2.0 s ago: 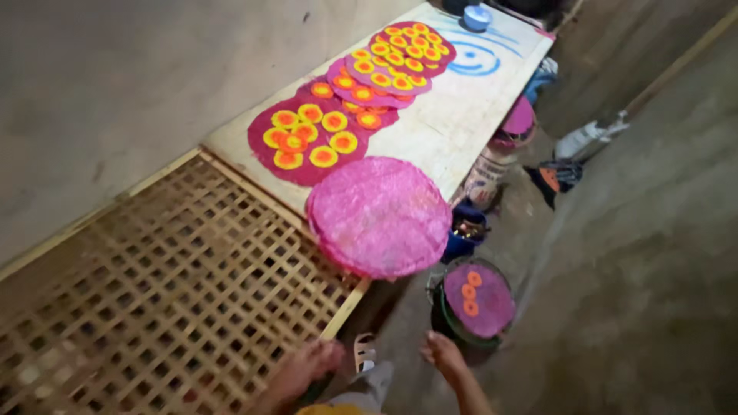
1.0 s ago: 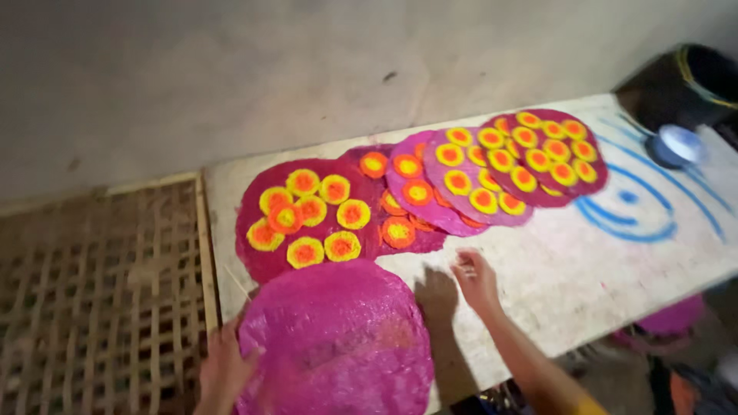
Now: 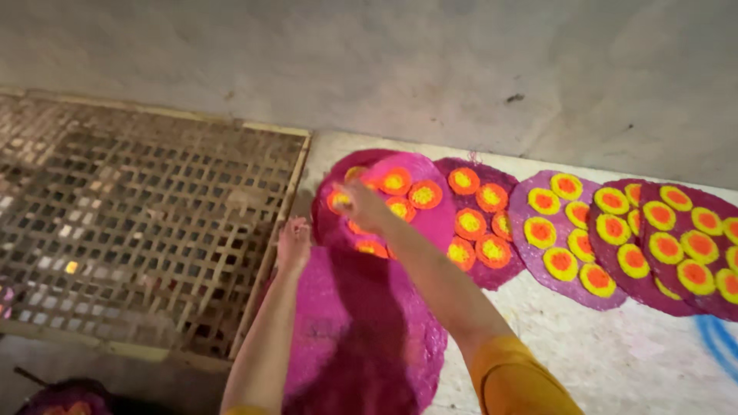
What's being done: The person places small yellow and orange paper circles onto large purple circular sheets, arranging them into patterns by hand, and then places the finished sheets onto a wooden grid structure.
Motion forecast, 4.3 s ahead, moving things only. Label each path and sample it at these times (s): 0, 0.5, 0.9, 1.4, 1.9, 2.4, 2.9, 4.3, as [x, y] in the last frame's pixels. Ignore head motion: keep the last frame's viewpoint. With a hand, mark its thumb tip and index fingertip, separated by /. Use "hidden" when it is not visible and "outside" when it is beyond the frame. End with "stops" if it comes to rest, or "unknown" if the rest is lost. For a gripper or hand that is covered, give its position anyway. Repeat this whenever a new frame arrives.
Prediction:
stack of purple round sheets: [352, 334] [352, 334] [352, 334] [314, 322] [319, 306] [334, 330] [336, 306] [392, 291]
bright pink round sheet: [398, 207] [380, 212] [336, 196] [178, 216] stops
maroon round sheet: [340, 175] [350, 160] hidden hidden hidden hidden hidden hidden
light purple round sheet: [567, 239] [567, 239] [567, 239] [567, 239] [584, 206] [551, 189] [479, 207] [479, 207]
bunch of maroon sheets with yellow circles: [675, 246] [675, 246] [675, 246] [675, 246] [675, 246] [675, 246] [675, 246] [735, 203]
orange circle with yellow center: hidden hidden hidden [507, 202] [507, 202] [507, 202] [589, 212] [535, 178]
orange circle with yellow center: [426, 195] [424, 194] [374, 144] [226, 185] stops
orange circle with yellow center: [394, 181] [393, 181] [307, 180] [196, 180] stops
orange circle with yellow center: [399, 210] [397, 212] [312, 210] [200, 206] stops
orange circle with yellow center: hidden [407, 252] [366, 227] [209, 239] stops
orange circle with yellow center: hidden [362, 196] [243, 194] [152, 193] stops
orange circle with yellow center: hidden [365, 225] [329, 198] [172, 227] stops
orange circle with yellow center: hidden [371, 256] [327, 239] [175, 258] stops
orange circle with yellow center: [339, 201] [338, 203] [302, 165] [139, 219] stops
left hand: [308, 225]/[306, 220] [321, 226]/[312, 214] [275, 191]/[272, 176] [223, 296]/[211, 269] [383, 325]/[371, 285] [441, 358]/[427, 319] [426, 323]/[416, 301] [549, 278]/[545, 258]
right hand: [341, 204]/[343, 192] [435, 202]/[444, 199] [364, 152]/[372, 150] [324, 209]/[319, 191] [539, 235]/[549, 227] [521, 178]/[517, 168] [592, 213]/[597, 208] [722, 182]/[735, 184]

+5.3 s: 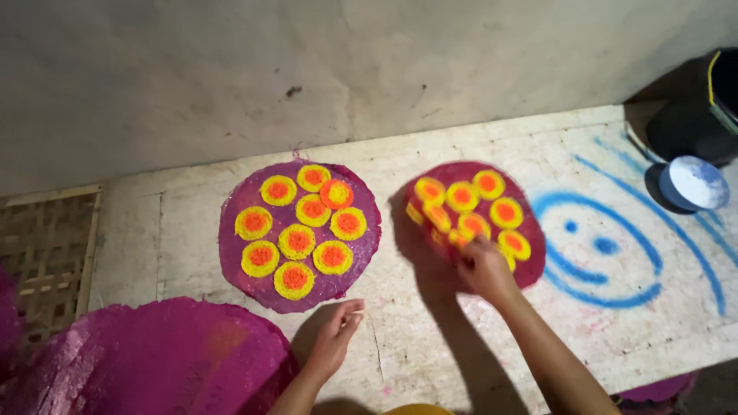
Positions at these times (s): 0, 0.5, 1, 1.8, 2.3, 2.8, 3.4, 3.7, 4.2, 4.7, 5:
bunch of maroon sheets with yellow circles: [475, 226] [442, 341] [391, 338] [281, 247] [203, 297] outside outside outside outside outside outside
left hand: [356, 317]/[359, 304] [372, 308]/[369, 297] [317, 302]/[318, 289] [211, 240]/[210, 243] [118, 285]/[131, 279] outside outside outside outside outside outside
right hand: [463, 265]/[466, 259] [509, 331]/[526, 326] [459, 307]/[461, 307] [338, 218]/[340, 218] [256, 240]/[252, 229] [1, 406]/[20, 385] outside outside outside outside outside

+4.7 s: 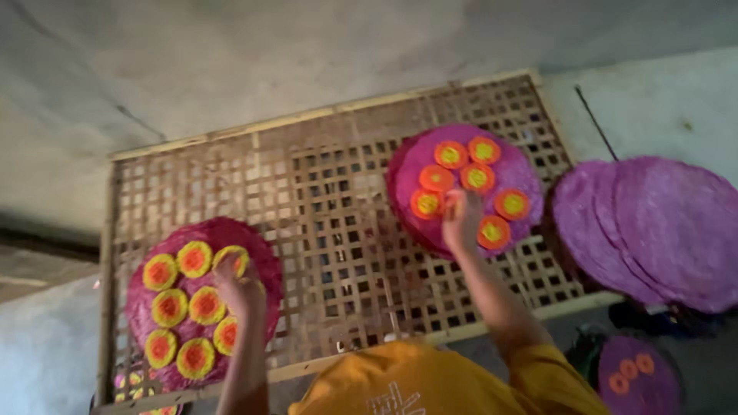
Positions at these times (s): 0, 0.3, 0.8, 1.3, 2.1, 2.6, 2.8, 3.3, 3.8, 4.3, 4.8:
bright pink round sheet: [467, 190] [467, 190] [470, 195] [453, 190] [464, 169] stops
maroon round sheet: [395, 190] [395, 190] [397, 176] [373, 172] [366, 165] stops
pink round sheet: [680, 231] [680, 231] [680, 231] [680, 231] [682, 215] [585, 242] [574, 235] [680, 209] [723, 211] stops
orange circle with yellow center: [484, 151] [484, 151] [484, 151] [484, 151] [484, 151] [484, 151] [484, 151] [484, 151] [484, 151] [472, 128] [539, 72]
orange circle with yellow center: [451, 156] [451, 156] [451, 156] [451, 156] [451, 156] [451, 156] [451, 156] [451, 156] [451, 156] [451, 156] [443, 141]
left hand: [247, 266]/[235, 254] [356, 227]/[351, 215] [397, 204]/[377, 195] [385, 209]/[365, 197] [344, 222]/[335, 217] [407, 219]/[399, 212] [511, 237]/[501, 220] [488, 219]/[477, 208] [428, 181]/[415, 165] [425, 157]/[414, 156] [439, 143]/[428, 140]
right hand: [450, 202]/[450, 196] [538, 232]/[545, 224] [530, 244]/[536, 231] [623, 223]/[639, 219] [629, 233]/[627, 218] [647, 226]/[688, 224] [633, 229]/[636, 224] outside [488, 166]/[485, 156] [479, 121]/[474, 122] [535, 76]/[542, 64]

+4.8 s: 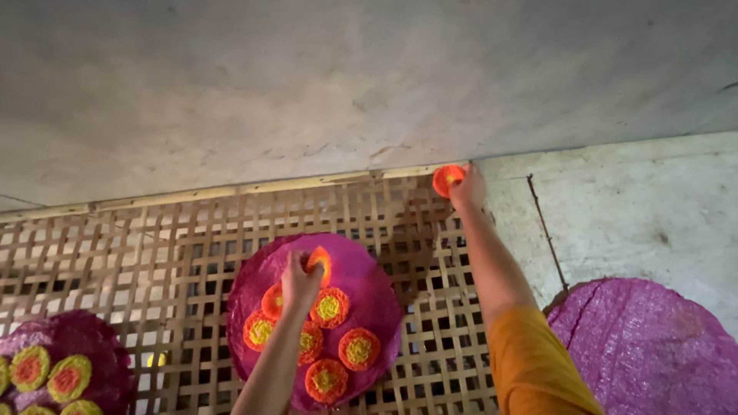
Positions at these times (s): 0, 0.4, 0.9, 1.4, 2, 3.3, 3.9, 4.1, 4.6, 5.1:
orange circle with yellow center: [318, 266] [401, 239] [451, 204] [447, 211] stops
orange circle with yellow center: [329, 307] [329, 307] [329, 307] [353, 290] [454, 232] [439, 245] stops
orange circle with yellow center: [359, 349] [359, 349] [359, 349] [359, 349] [359, 349] [469, 281] [442, 297] stops
orange circle with yellow center: [274, 301] [274, 301] [274, 301] [274, 301] [274, 301] [274, 301] [280, 300] [281, 300] [398, 336] [454, 322]
left hand: [318, 266]/[308, 258] [396, 244]/[389, 230] [319, 305]/[313, 280] [362, 292]/[350, 282] [442, 236]/[438, 222] [452, 277]/[447, 264] [304, 283]/[279, 267] [279, 283]/[261, 276] [395, 315]/[386, 300] [421, 307]/[421, 297]
right hand: [454, 179]/[462, 167] [421, 221]/[406, 230] [450, 204]/[454, 196] [438, 242]/[433, 236] [458, 229]/[465, 221] [464, 276]/[465, 269] [445, 305]/[451, 289] [419, 321]/[423, 306] [408, 323]/[403, 312] [464, 313]/[470, 298]

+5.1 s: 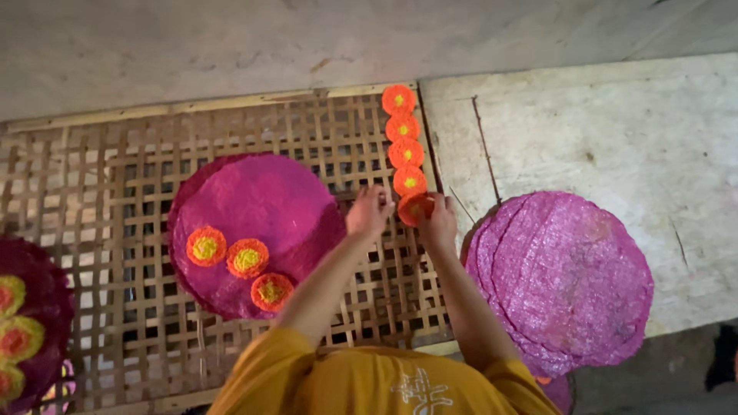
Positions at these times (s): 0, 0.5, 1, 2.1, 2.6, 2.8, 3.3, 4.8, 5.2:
orange circle with yellow center: [416, 209] [394, 215] stops
orange circle with yellow center: [247, 258] [244, 252] [350, 259] [399, 245] stops
orange circle with yellow center: [271, 292] [271, 292] [271, 292] [276, 282] [390, 272] [407, 266] [429, 247] stops
orange circle with yellow center: [206, 246] [206, 246] [206, 246] [206, 246] [206, 246] [206, 246] [218, 245] [425, 307] [425, 317]
left hand: [386, 204]/[386, 197] [237, 252]/[230, 239] [339, 255]/[333, 239] [263, 291]/[255, 280] [376, 283]/[370, 267] [388, 276]/[383, 260] [245, 258]/[226, 241] [413, 296]/[411, 285] [371, 295]/[370, 278]
right hand: [425, 210]/[431, 195] [353, 264]/[353, 253] [362, 253]/[355, 248] [330, 298]/[327, 289] [395, 282]/[396, 270] [399, 275]/[408, 265] [345, 294]/[348, 276] [436, 300]/[436, 299] [429, 292]/[440, 279]

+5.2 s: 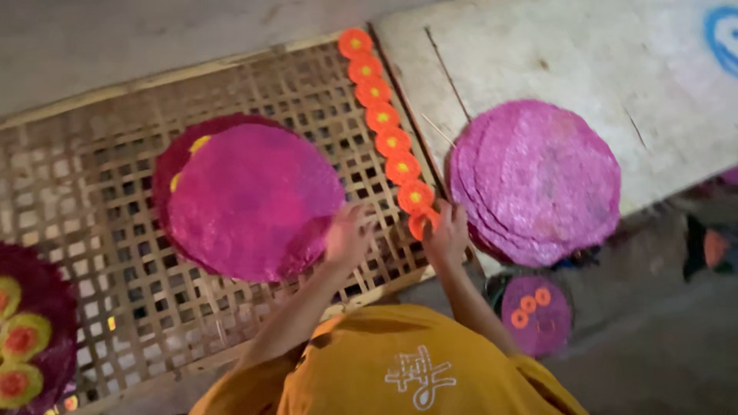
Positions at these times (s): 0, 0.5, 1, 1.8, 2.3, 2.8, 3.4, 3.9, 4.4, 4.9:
bright pink round sheet: [256, 203] [274, 188] [402, 162] [550, 183] stops
orange circle with yellow center: [424, 224] [437, 215] stops
yellow circle with orange center: hidden hidden [301, 207] [308, 202] [416, 248] [428, 240] [428, 232] [428, 232] hidden hidden
yellow circle with orange center: hidden hidden [298, 160] [298, 160] [298, 160] [298, 160] [270, 120] [333, 37] outside outside
left hand: [370, 226]/[367, 212] [264, 273]/[258, 263] [282, 243]/[277, 231] [313, 207]/[302, 198] [407, 245]/[405, 234] [374, 209]/[374, 201] [270, 139]/[254, 134] [336, 112]/[325, 107] [322, 22]/[316, 20] [319, 9]/outside
right hand: [424, 216]/[433, 202] [345, 182]/[353, 176] [480, 148]/[483, 138] [429, 218]/[425, 210] [428, 249]/[426, 237] [438, 242]/[452, 217] [348, 163]/[345, 153] [340, 93]/[332, 102] [340, 3]/[339, 2] [346, 3]/outside

